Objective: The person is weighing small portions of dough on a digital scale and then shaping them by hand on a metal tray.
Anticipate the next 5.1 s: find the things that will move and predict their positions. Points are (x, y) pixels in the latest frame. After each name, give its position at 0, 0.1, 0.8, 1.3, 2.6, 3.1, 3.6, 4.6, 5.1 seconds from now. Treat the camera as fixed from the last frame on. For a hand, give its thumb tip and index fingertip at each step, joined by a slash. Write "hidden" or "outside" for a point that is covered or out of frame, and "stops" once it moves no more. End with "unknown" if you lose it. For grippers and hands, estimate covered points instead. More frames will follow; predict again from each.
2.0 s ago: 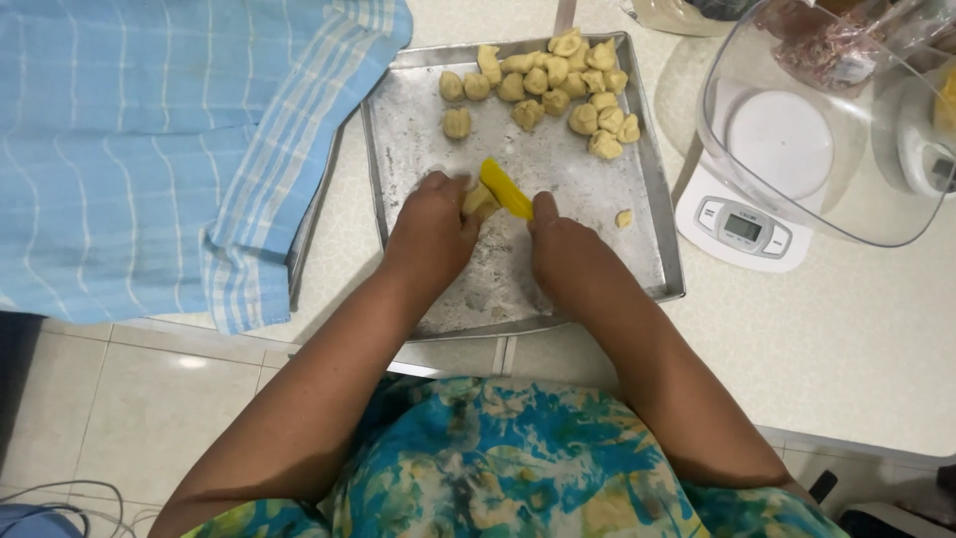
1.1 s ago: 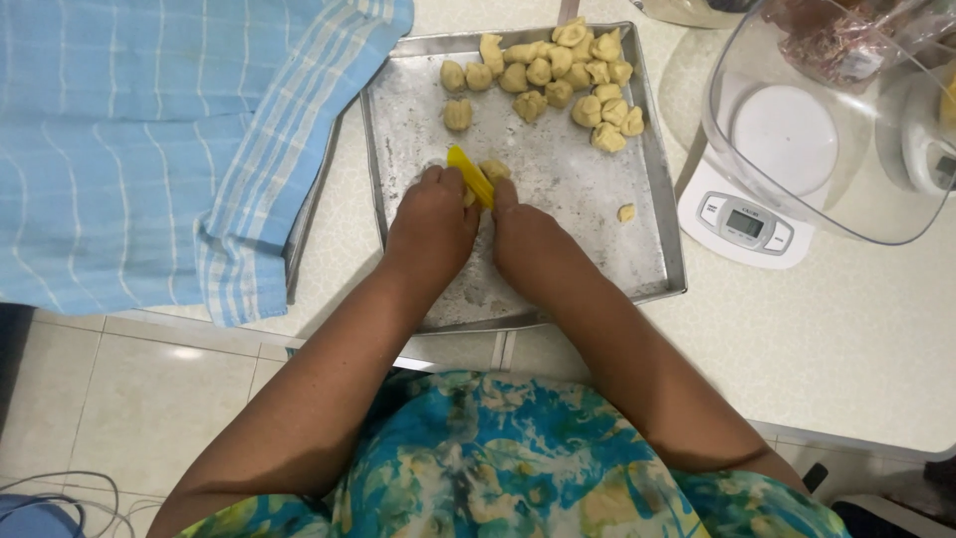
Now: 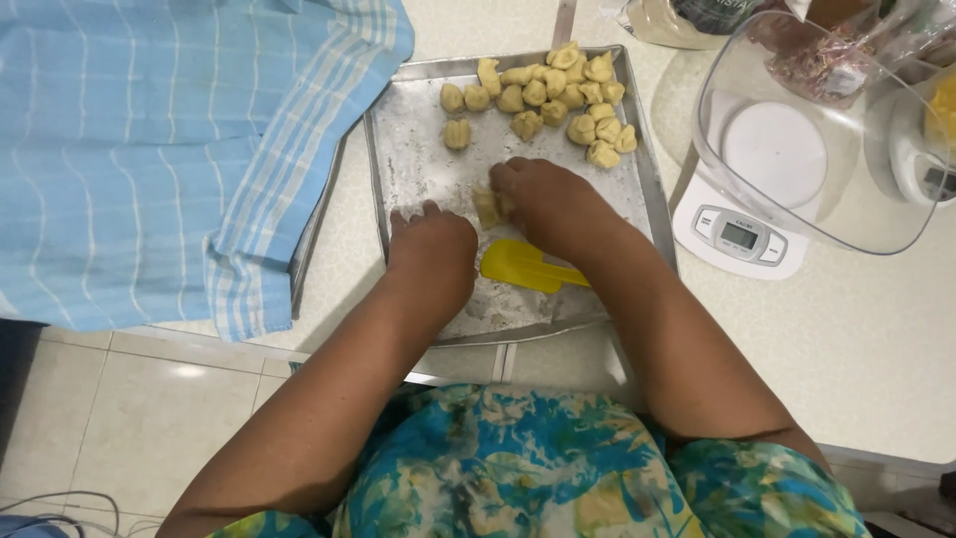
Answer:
rounded dough piece: (505, 202) (519, 199) (784, 159) (773, 158) (775, 156) (641, 194) (581, 210) (557, 199) (786, 131)
oblong dough chunk: (485, 208) (500, 205) (571, 170) stops
left hand: (467, 270)/(446, 238) (466, 267)/(449, 241) (446, 254)/(459, 256) (471, 270)/(449, 259) (429, 230)/(437, 222) (616, 225)/(601, 149) (610, 222)/(614, 199) (522, 167)/(574, 133) (514, 226)/(474, 176)
right hand: (521, 214)/(499, 181) (533, 217)/(508, 181) (789, 174)/(788, 155) (861, 139)/(842, 131) (789, 173)/(788, 145) (661, 197)/(658, 184) (615, 223)/(611, 219) (557, 206)/(548, 180) (780, 133)/(794, 127)

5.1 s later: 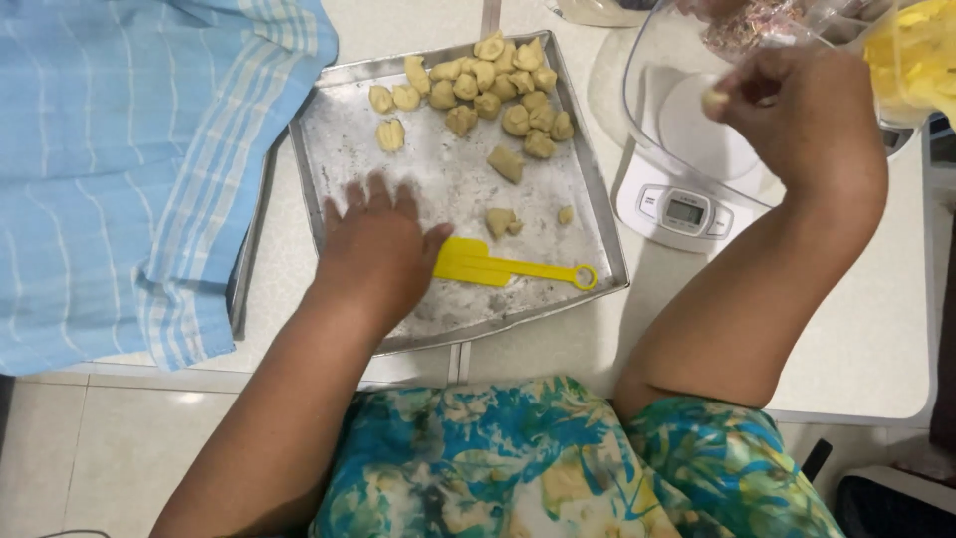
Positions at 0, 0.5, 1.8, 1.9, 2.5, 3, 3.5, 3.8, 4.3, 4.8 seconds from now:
rounded dough piece: (715, 102) (709, 136) (709, 136) (709, 136) (652, 90) (412, 118) stops
oblong dough chunk: (506, 164) (506, 164) (506, 164) (506, 164) (506, 164) (505, 160) (713, 47) (708, 135) stops
left hand: (450, 224)/(408, 176) (457, 249)/(418, 283) (452, 246)/(410, 276) (451, 246)/(412, 274) (455, 244)/(416, 278) (442, 252)/(421, 260) (454, 248)/(413, 275) stops
right hand: (710, 104)/(722, 97) (813, 78)/(807, 61) (750, 132)/(755, 116) (739, 142)/(747, 117) (653, 99)/(663, 67) (524, 165)/(519, 155) (730, 56)/(733, 33) (722, 143)/(727, 133) (804, 91)/(786, 91) (785, 97)/(776, 106)

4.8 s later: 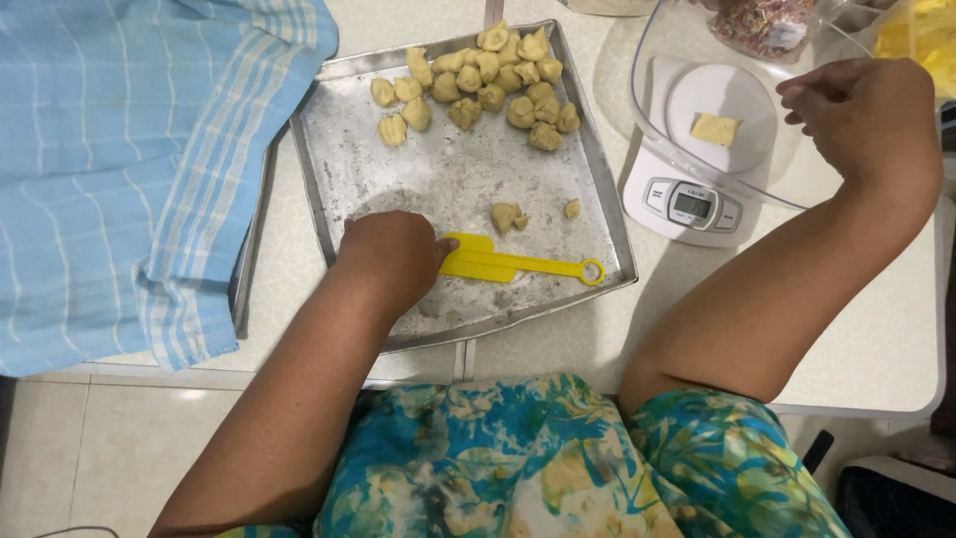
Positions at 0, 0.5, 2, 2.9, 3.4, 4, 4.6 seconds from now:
oblong dough chunk: (714, 129) (714, 129) (561, 135) (352, 91) stops
small dough lump: (509, 217) (509, 217) (509, 217) (509, 217) (509, 217) (502, 232) (532, 197)
left hand: (460, 246)/(417, 275) (460, 246)/(417, 278) (548, 195)/(529, 107) (363, 99)/(369, 80) (405, 142)/(378, 103) (395, 287)/(377, 220) (375, 280)/(381, 226)
right hand: (795, 91)/(787, 99) (780, 101)/(776, 102) (581, 129)/(585, 109) (591, 164)/(570, 155) (568, 218)/(562, 219) (520, 238)/(496, 223) (524, 205)/(514, 182)

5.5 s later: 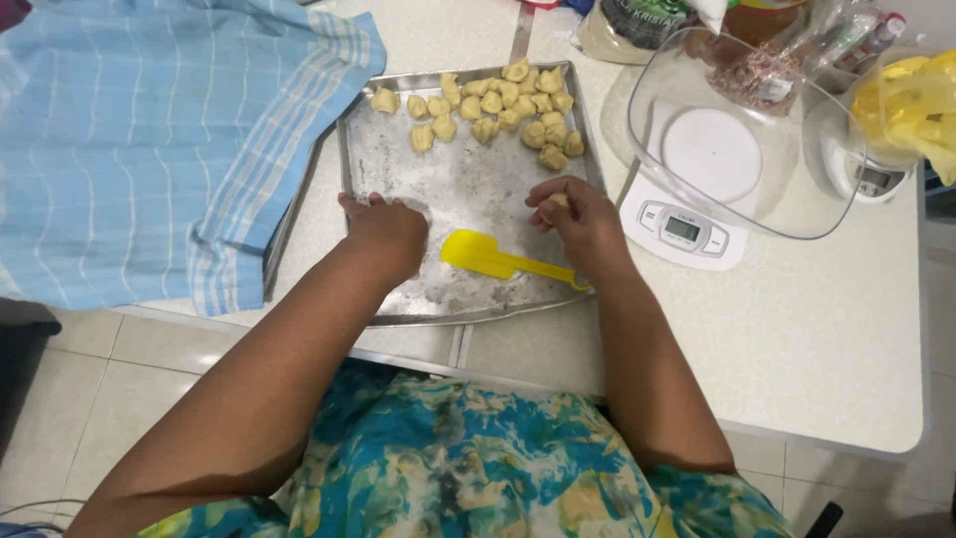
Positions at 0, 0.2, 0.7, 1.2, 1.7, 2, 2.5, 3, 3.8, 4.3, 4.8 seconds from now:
small dough lump: (556, 202) (557, 194) (540, 192) (530, 198) (527, 208) (529, 206) (533, 202) (528, 204) (692, 133) (708, 158) (709, 162)
left hand: (405, 265)/(407, 226) (412, 262)/(405, 218) (422, 267)/(406, 204) (416, 263)/(405, 203) (415, 264)/(404, 204) (408, 262)/(399, 207) (396, 255)/(401, 217) (401, 250)/(401, 211) (399, 247)/(396, 206) (398, 250)/(395, 202) (403, 265)/(402, 201)
right hand: (542, 200)/(531, 197) (547, 192)/(533, 199) (520, 210)/(514, 198) (519, 212)/(504, 212) (508, 218)/(507, 214) (522, 199)/(516, 207) (522, 216)/(517, 192) (521, 217)/(514, 194) (679, 137)/(693, 120) (726, 166)/(720, 136) (776, 135)/(780, 126)

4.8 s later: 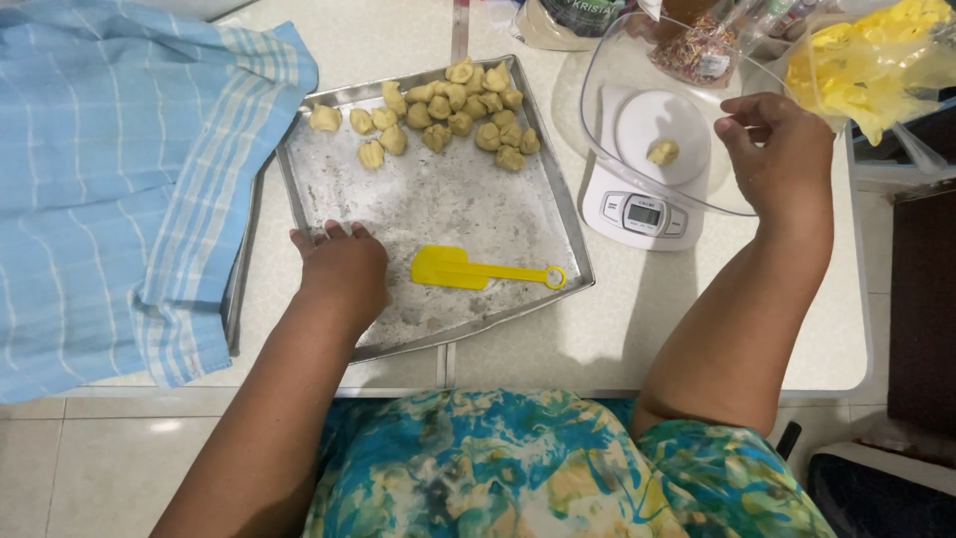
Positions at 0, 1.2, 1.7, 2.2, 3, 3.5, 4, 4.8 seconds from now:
yellow plastic spatula: (487, 272) (487, 272) (487, 272) (487, 272) (574, 263) (616, 283) (629, 316) (629, 316)
left hand: (371, 293)/(359, 225) (365, 286)/(356, 234) (364, 286)/(356, 235) (371, 296)/(357, 232) (380, 332)/(368, 265) (396, 287)/(403, 249) (506, 347)/(538, 247) (330, 247)/(426, 191)
right hand: (723, 122)/(725, 112) (669, 140)/(668, 126) (626, 271)/(614, 217) (534, 259)/(544, 261) (591, 293)/(600, 273) (611, 280)/(614, 286) (426, 313)/(395, 270) (392, 365)/(355, 292)

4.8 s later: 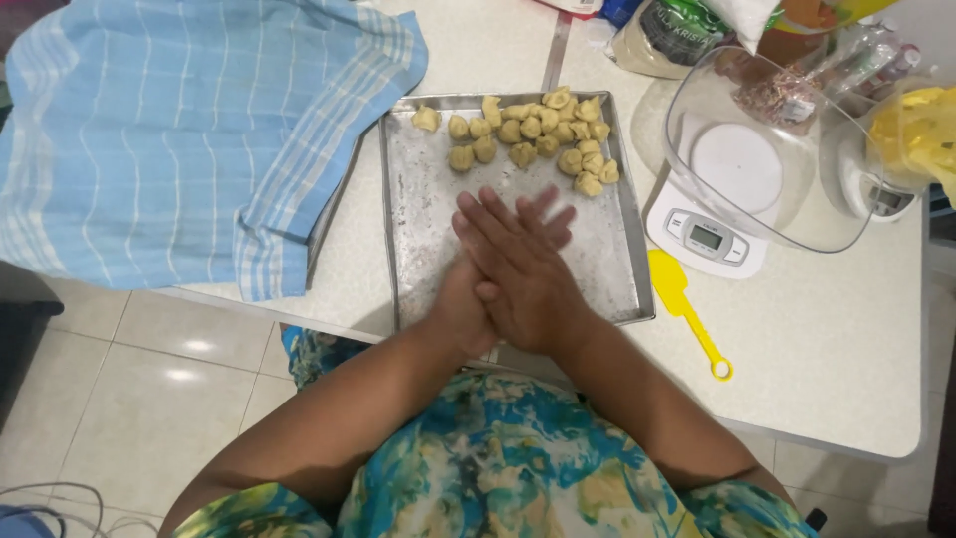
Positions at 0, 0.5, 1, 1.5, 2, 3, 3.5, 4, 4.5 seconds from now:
small dough lump: hidden hidden hidden (488, 277) (571, 250) (738, 196) stops
left hand: (430, 189)/(521, 159) (451, 208)/(533, 165) (448, 210)/(529, 198) (440, 198)/(513, 176) (421, 186)/(496, 162) (488, 207)/(505, 195) (462, 198)/(538, 173) (484, 196)/(561, 161) (460, 187)/(550, 156)
right hand: (465, 304)/(443, 234) (442, 350)/(415, 273) (452, 318)/(427, 232) (487, 306)/(454, 219) (487, 275)/(470, 252) (587, 177)/(594, 158) (479, 305)/(463, 251) (483, 318)/(468, 249) (503, 309)/(496, 232)

